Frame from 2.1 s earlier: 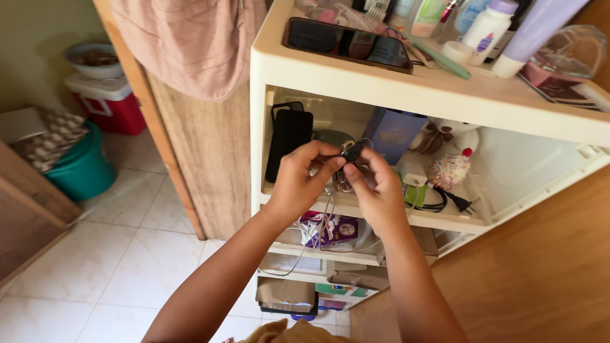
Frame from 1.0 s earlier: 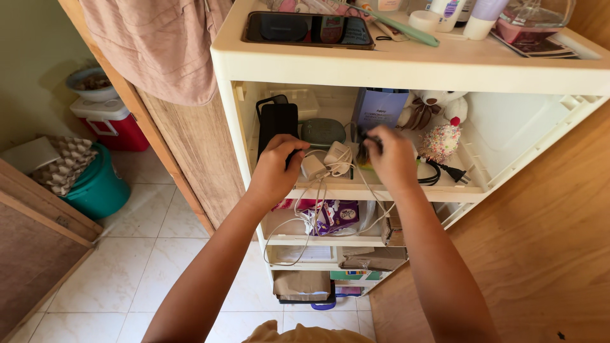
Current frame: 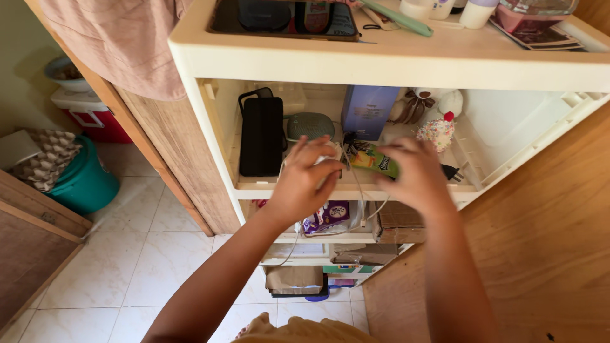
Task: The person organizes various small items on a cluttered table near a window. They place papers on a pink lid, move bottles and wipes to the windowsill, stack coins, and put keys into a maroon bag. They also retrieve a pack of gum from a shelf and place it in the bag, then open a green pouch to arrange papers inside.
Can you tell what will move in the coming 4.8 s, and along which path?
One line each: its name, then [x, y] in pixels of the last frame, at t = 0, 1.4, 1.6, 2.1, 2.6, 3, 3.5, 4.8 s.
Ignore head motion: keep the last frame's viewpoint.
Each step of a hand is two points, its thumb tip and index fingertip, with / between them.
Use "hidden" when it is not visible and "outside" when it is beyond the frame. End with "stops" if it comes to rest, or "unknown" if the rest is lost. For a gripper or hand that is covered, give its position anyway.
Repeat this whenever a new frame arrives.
green Doublemint gum pack: [372, 158] [185, 263] [134, 270] outside outside outside hidden hidden
white chargers with tangled cables: [329, 158] [314, 181] [314, 181] hidden hidden hidden hidden hidden
left hand: [331, 175]/[337, 168] [188, 261]/[184, 257] [142, 265]/[141, 262] outside outside outside unknown
right hand: [384, 175]/[382, 157] [207, 282]/[200, 257] [161, 276]/[149, 260] outside outside outside unknown

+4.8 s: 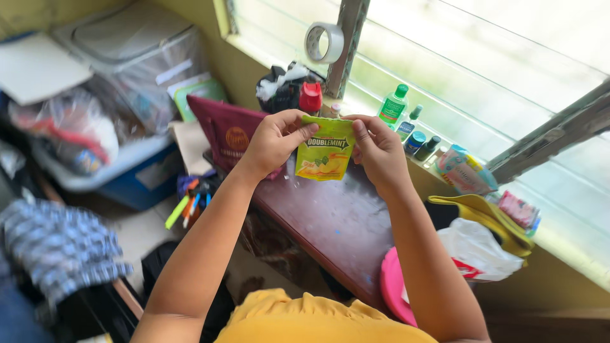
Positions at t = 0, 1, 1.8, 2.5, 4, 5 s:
green Doublemint gum pack: [324, 149] [282, 137] [269, 143] [254, 140] [210, 221] [273, 200]
left hand: [315, 129]/[319, 127] [273, 109]/[276, 110] [256, 121]/[260, 119] [239, 117]/[244, 116] [190, 215]/[192, 210] [267, 200]/[266, 200]
right hand: [355, 123]/[345, 121] [304, 112]/[303, 109] [294, 118]/[295, 113] [272, 114]/[273, 114] [215, 188]/[209, 185] [273, 210]/[277, 207]

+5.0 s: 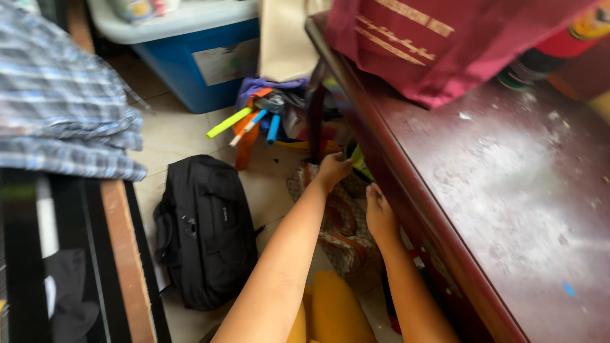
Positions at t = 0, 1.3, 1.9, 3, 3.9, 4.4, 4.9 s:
beige tote bag: [289, 40] [289, 40] [289, 40] [289, 40] [306, 9] outside hidden

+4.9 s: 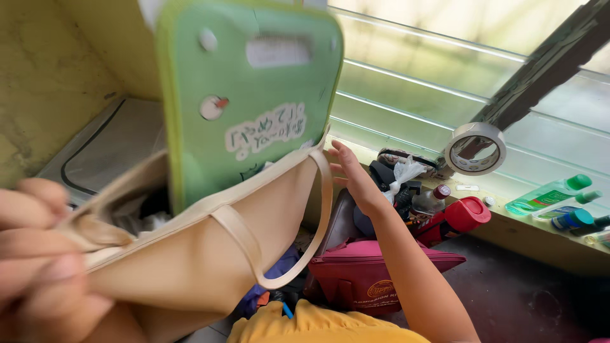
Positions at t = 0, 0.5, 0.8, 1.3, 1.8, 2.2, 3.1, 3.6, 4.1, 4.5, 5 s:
beige tote bag: [214, 248] outside outside outside [544, 322] outside outside stops
green document folder with handle: [253, 105] [413, 134] outside outside [558, 284] [609, 303] outside outside outside outside outside
white printed papers: [152, 11] [413, 91] [530, 126] outside [553, 242] [602, 254] outside [605, 318] [609, 304] outside outside
left hand: [110, 239]/[111, 248] outside outside [589, 264]/[575, 266] [520, 262]/[511, 264] [543, 272]/[541, 230] [595, 316]/[579, 279] outside [576, 333]/outside [583, 321]/outside [573, 317]/[563, 289]
right hand: [347, 153]/[335, 146] [527, 203]/[500, 183] outside outside outside/[604, 278] outside outside outside outside outside outside

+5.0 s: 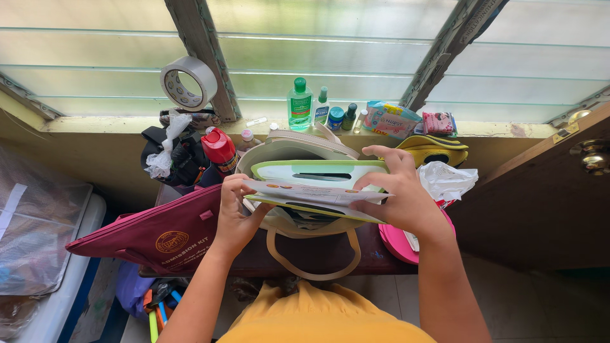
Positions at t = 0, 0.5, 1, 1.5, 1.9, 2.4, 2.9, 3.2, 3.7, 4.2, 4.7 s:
green document folder with handle: [317, 191] [316, 189] [315, 190] [310, 188] [307, 189] [315, 184] [318, 186] [324, 172] [321, 174] [321, 175] [325, 180]
white printed papers: [317, 192] [311, 191] [313, 191] [300, 190] [298, 191] [302, 187] [315, 217] hidden hidden hidden [322, 176]
left hand: [275, 203]/[248, 185] [271, 204]/[244, 195] [269, 202]/[247, 197] [270, 199]/[250, 195] [271, 202]/[248, 198] [278, 227]/[273, 198] [275, 232]/[277, 221] [280, 167]/[274, 153] [273, 155]/[270, 151] [276, 151]/[273, 148] [296, 194]/[291, 170]
right hand: [356, 209]/[361, 196] [358, 208]/[363, 200] [353, 211]/[354, 200] [345, 204]/[348, 199] [337, 210]/[344, 202] [344, 179]/[344, 170] [361, 141]/[364, 128] [398, 164]/[382, 146] [369, 170]/[373, 161] [368, 166]/[373, 157] [364, 174]/[363, 174]

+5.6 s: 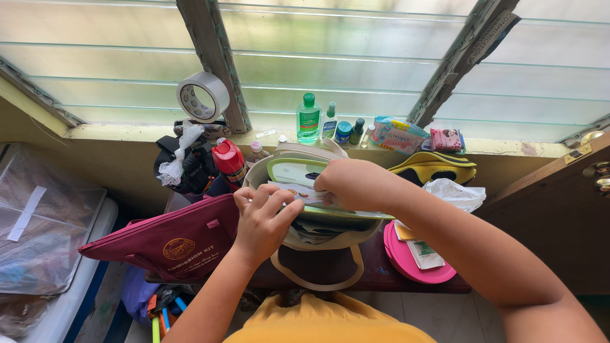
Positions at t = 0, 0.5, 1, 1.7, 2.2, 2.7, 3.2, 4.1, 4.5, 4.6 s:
green document folder with handle: [315, 193] [313, 195] [309, 195] [309, 196] [310, 198] [309, 197] [325, 198] [331, 183] stops
white printed papers: [307, 195] [305, 197] [303, 197] [298, 198] [298, 200] [295, 202] [327, 201] hidden hidden hidden
left hand: [292, 210]/[300, 205] [294, 211]/[303, 206] [290, 213]/[295, 211] [288, 219]/[293, 217] [289, 220]/[294, 218] [288, 219]/[293, 218] [297, 197]/[294, 189] [300, 162]/[300, 148] [291, 163]/[301, 142] [292, 160]/[300, 141]
right hand: [326, 204]/[325, 200] [322, 202]/[322, 201] [329, 202]/[323, 200] [329, 207]/[326, 210] [330, 210]/[326, 211] [329, 211]/[323, 210] [356, 200]/[353, 187] [381, 168]/[391, 161] [381, 163]/[388, 154] [381, 163]/[385, 155]

